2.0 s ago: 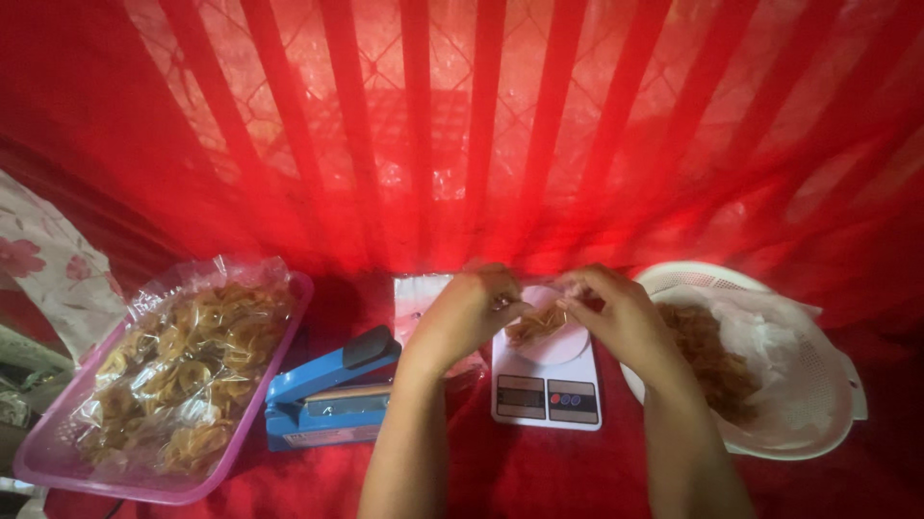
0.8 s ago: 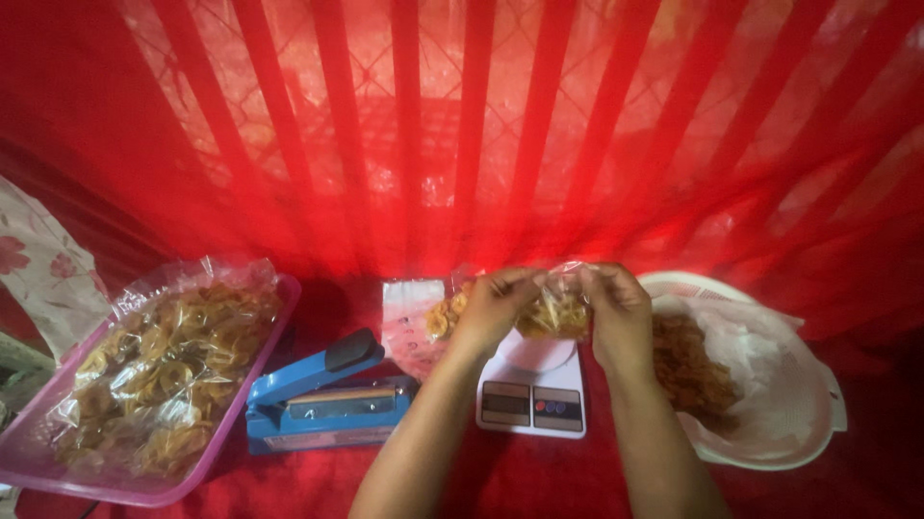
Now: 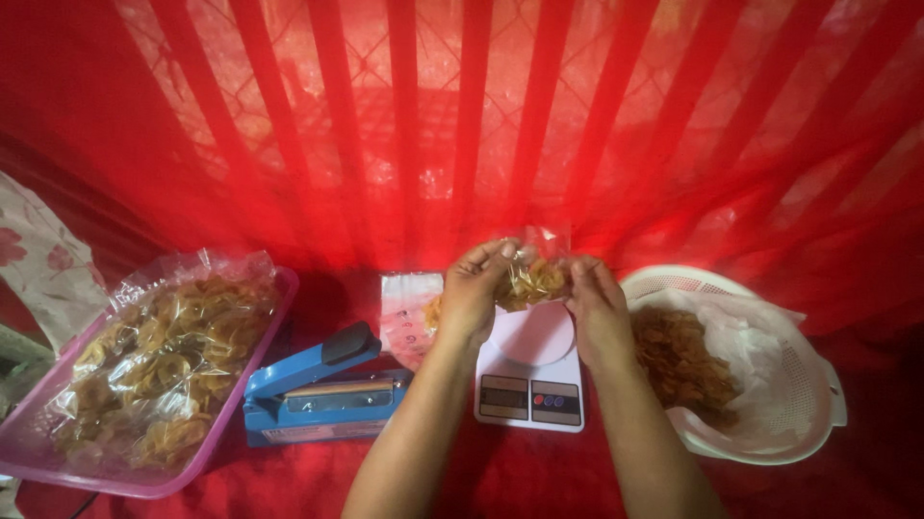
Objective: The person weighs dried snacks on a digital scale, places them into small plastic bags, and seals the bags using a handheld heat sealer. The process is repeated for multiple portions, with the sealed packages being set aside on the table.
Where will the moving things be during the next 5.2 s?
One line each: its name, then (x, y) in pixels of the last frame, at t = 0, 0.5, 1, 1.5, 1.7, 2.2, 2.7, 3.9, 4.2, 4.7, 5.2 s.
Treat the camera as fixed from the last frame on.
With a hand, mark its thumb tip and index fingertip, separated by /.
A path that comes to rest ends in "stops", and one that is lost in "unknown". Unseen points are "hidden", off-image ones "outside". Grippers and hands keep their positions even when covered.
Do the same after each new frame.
small clear bag of dried chips: (536, 272) (541, 278) (544, 290) (540, 274) (540, 281) (542, 286) (521, 303) (331, 395) stops
left hand: (506, 250)/(515, 244) (509, 251)/(522, 254) (496, 244)/(513, 247) (505, 249)/(514, 255) (514, 253)/(523, 254) (518, 254)/(526, 256) (501, 258)/(510, 263) (320, 419)/(320, 400) (326, 419)/(317, 407) (330, 417)/(309, 408) (338, 413)/(306, 400)
right hand: (577, 263)/(564, 260) (580, 267)/(565, 267) (584, 267)/(576, 265) (627, 258)/(630, 241) (600, 263)/(587, 243) (584, 269)/(566, 263) (566, 277)/(549, 270) (358, 432)/(330, 405) (352, 422)/(324, 386) (367, 419)/(339, 377) (363, 413)/(345, 367)

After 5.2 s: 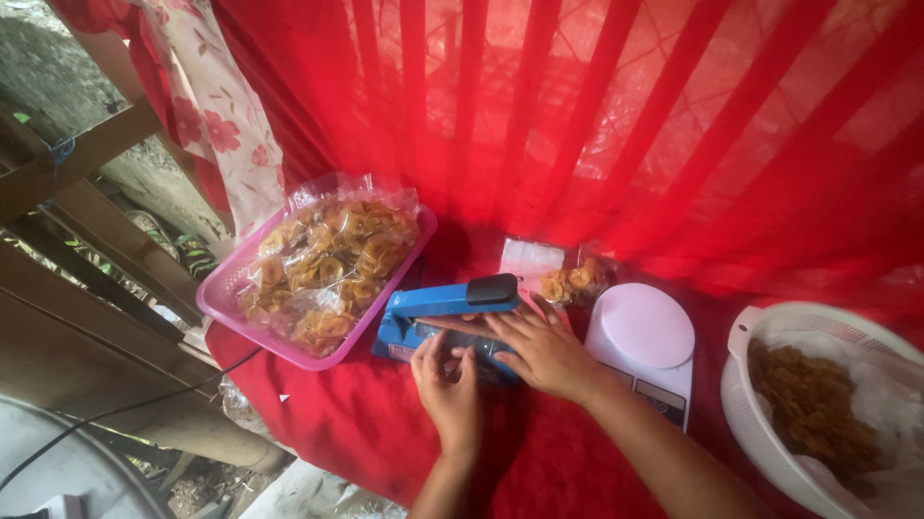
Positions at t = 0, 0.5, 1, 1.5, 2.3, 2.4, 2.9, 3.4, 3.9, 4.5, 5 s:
left hand: (471, 351)/(447, 331) (463, 347)/(445, 334) (459, 347)/(446, 331) (457, 350)/(436, 329) (462, 351)/(423, 328) (462, 351)/(423, 328) (466, 352)/(423, 325) (466, 353)/(421, 326) (466, 351)/(429, 322) (452, 346)/(441, 330) (455, 347)/(439, 332)
right hand: (494, 359)/(486, 311) (492, 362)/(480, 323) (488, 351)/(477, 330) (492, 352)/(479, 317) (493, 338)/(474, 312) (496, 345)/(472, 318) (495, 357)/(475, 328) (495, 364)/(477, 333) (494, 358)/(476, 325) stops

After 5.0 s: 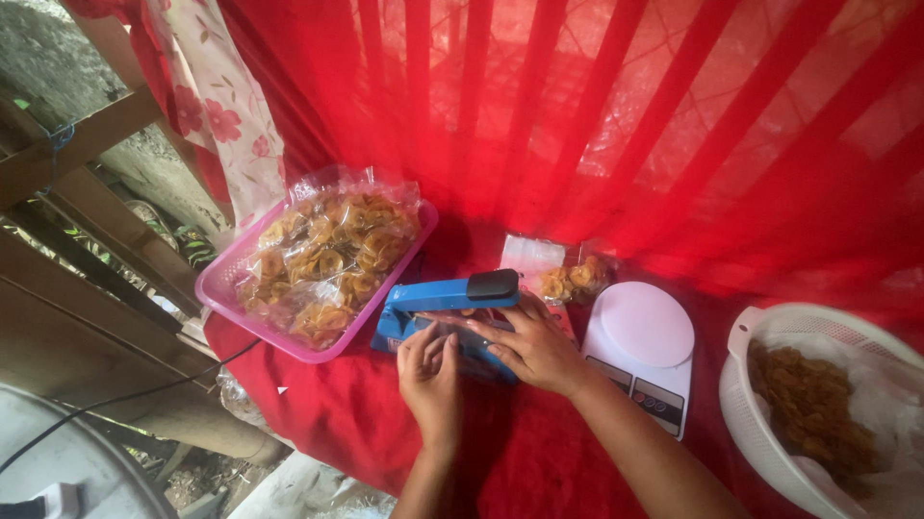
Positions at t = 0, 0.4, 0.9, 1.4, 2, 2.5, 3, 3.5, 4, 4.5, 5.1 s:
left hand: (452, 340)/(437, 324) (453, 338)/(443, 324) (456, 341)/(440, 325) (459, 342)/(437, 326) (453, 346)/(422, 333) (457, 333)/(465, 345) (454, 336)/(462, 346) (455, 335)/(461, 346) (451, 325)/(460, 335) (454, 331)/(463, 343) (456, 332)/(464, 349)
right hand: (489, 350)/(469, 323) (500, 328)/(484, 311) (497, 313)/(488, 293) (506, 324)/(494, 304) (505, 330)/(496, 308) (507, 330)/(498, 312) (510, 330)/(500, 312) (508, 331)/(500, 311) (503, 320)/(491, 301) (497, 311)/(481, 295) (507, 337)/(495, 315)

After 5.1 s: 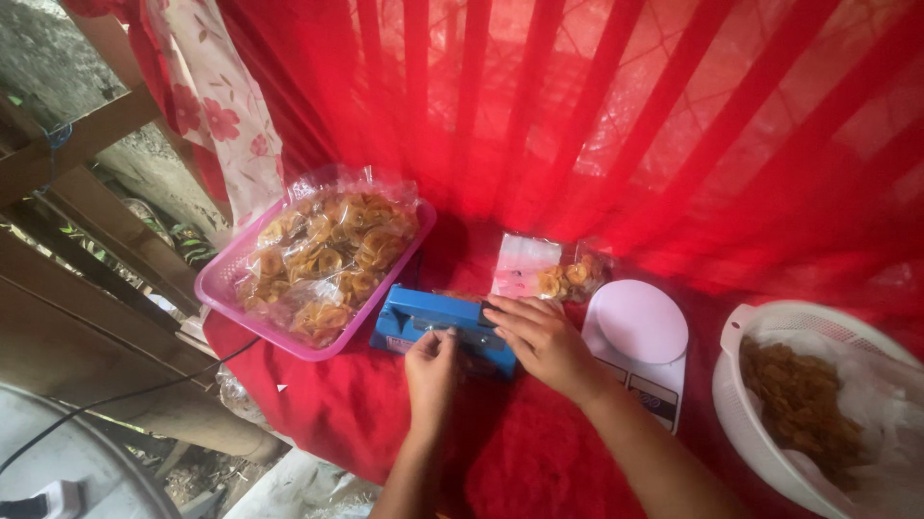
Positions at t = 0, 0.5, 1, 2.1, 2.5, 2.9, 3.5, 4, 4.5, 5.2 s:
small clear bag of dried chips: (461, 317) (460, 315) (461, 313) (474, 323) (594, 340) (617, 346) (610, 354) (466, 196) (473, 237) (473, 237)
left hand: (451, 328)/(458, 344) (454, 329)/(460, 341) (456, 329)/(462, 340) (465, 322)/(476, 330) (595, 318)/(609, 317) (616, 330)/(614, 307) (611, 325)/(618, 331) (446, 176)/(454, 185) (448, 166)/(451, 149) (635, 295)/(651, 277)
right hand: (499, 333)/(487, 311) (501, 330)/(493, 313) (502, 330)/(494, 312) (498, 307)/(494, 268) (579, 344)/(579, 325) (627, 338)/(613, 323) (620, 345)/(605, 333) (650, 343)/(615, 326) (619, 336)/(603, 324) (561, 327)/(558, 294)

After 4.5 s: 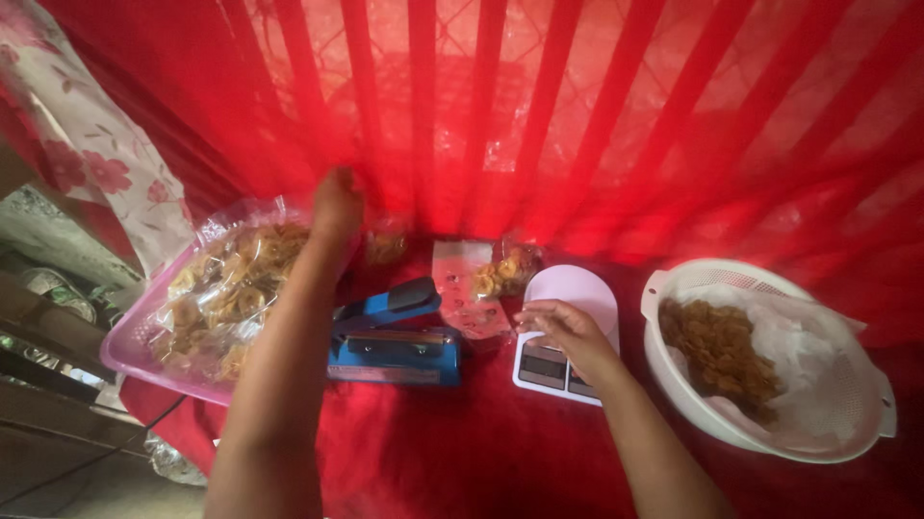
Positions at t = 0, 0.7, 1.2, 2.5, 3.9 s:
small clear plastic bag: hidden (499, 287) (557, 270) (607, 284) (608, 285)
left hand: (354, 185)/(354, 168) (513, 275)/(522, 255) (514, 234)/(518, 223) (608, 256)/(588, 277) (596, 274)/(615, 259)
right hand: (540, 317)/(526, 309) (479, 320)/(472, 289) (599, 275)/(595, 266) (608, 275)/(628, 255) (694, 288)/(692, 283)

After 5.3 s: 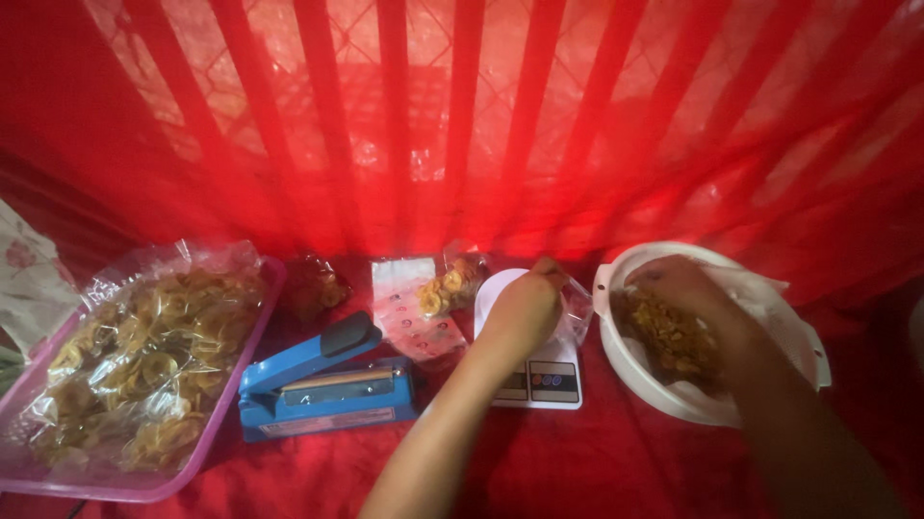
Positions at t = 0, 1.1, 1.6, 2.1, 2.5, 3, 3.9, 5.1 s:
small clear plastic bag: (570, 306) (565, 302) (549, 294) (551, 297) (553, 298) (560, 301) (554, 310) (569, 306)
handful of dried chips: hidden hidden hidden hidden hidden (649, 305) (563, 303) hidden
left hand: (553, 299)/(567, 289) (548, 300)/(560, 276) (538, 294)/(549, 275) (538, 295)/(548, 275) (542, 297)/(547, 274) (547, 300)/(555, 277) (556, 301)/(560, 289) (564, 313)/(569, 305)
right hand: (628, 289)/(622, 287) (624, 278)/(624, 279) (606, 258)/(602, 259) (659, 311)/(656, 301) (648, 313)/(647, 305) (643, 304)/(642, 301) (556, 299)/(559, 295) (622, 291)/(624, 276)

